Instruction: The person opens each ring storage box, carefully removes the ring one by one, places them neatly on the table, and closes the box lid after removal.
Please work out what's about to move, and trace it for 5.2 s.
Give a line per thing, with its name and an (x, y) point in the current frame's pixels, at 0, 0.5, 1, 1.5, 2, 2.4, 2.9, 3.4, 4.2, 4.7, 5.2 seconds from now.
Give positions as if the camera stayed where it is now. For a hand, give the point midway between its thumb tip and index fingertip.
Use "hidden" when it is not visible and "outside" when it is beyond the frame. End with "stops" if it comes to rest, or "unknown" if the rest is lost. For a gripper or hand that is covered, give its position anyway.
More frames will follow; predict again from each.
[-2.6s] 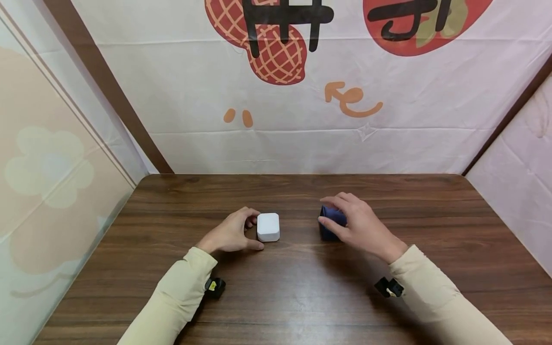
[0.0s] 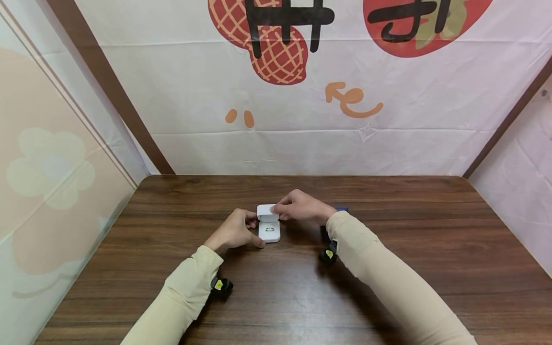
thin metal ring: (270, 229) (270, 229) (270, 229) (270, 229) (270, 229) (270, 229) (270, 229) (273, 233) (272, 263) (271, 266) (271, 268)
right hand: (261, 212) (265, 210) (268, 226) (263, 230) (262, 230) (264, 230) (264, 230) (264, 232) (264, 263) (262, 267) (263, 261)

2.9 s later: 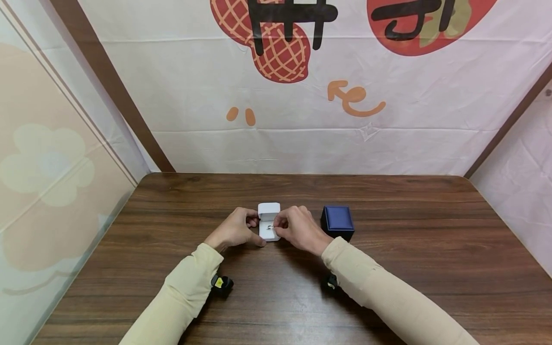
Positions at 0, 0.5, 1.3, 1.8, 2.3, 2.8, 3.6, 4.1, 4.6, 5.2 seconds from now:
thin metal ring: (271, 228) (274, 231) (273, 262) (272, 265) stops
right hand: (265, 229) (265, 230) (265, 261) (262, 265) (263, 260) (266, 228) (268, 207) (265, 211) (265, 212) (265, 218)

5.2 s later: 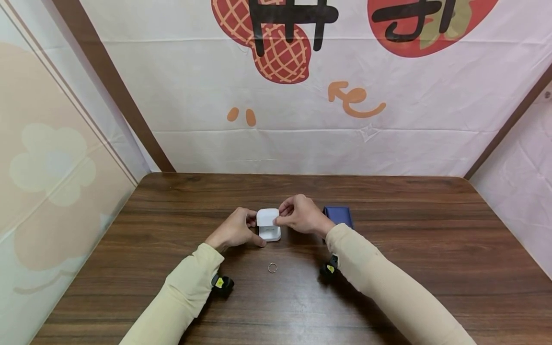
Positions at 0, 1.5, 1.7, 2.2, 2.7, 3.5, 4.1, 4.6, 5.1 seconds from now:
left hand: (255, 235) (252, 233) (252, 232) (255, 215) (287, 214) (311, 219) (318, 221) (320, 220) (319, 215)
right hand: (265, 219) (269, 228) (276, 223) (316, 208) (341, 220) (338, 227) stops

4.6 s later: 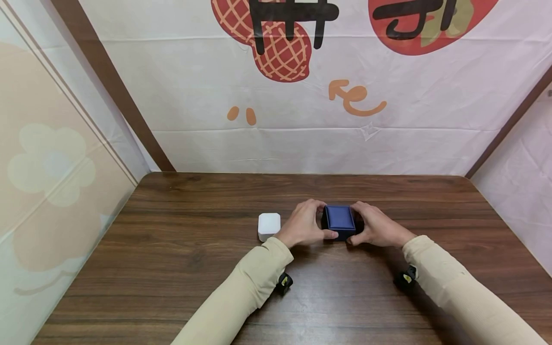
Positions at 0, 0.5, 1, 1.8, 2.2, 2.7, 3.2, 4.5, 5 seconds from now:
left hand: (320, 219) (319, 214) (320, 211) (317, 206) (318, 202) (312, 203) (323, 224) stops

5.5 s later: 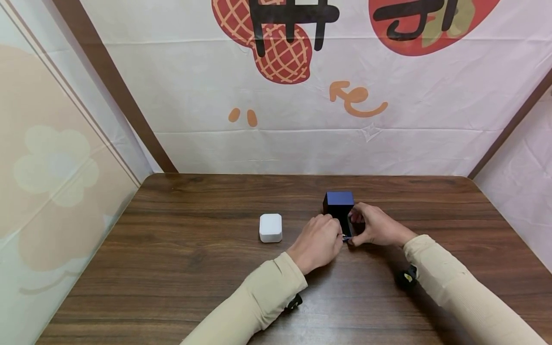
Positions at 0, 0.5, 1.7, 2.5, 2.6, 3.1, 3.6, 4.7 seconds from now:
gold ring: (344, 238) (346, 266) stops
left hand: (326, 239) (328, 266) (322, 258) (310, 197) (312, 200) (318, 199) (318, 203) (319, 219)

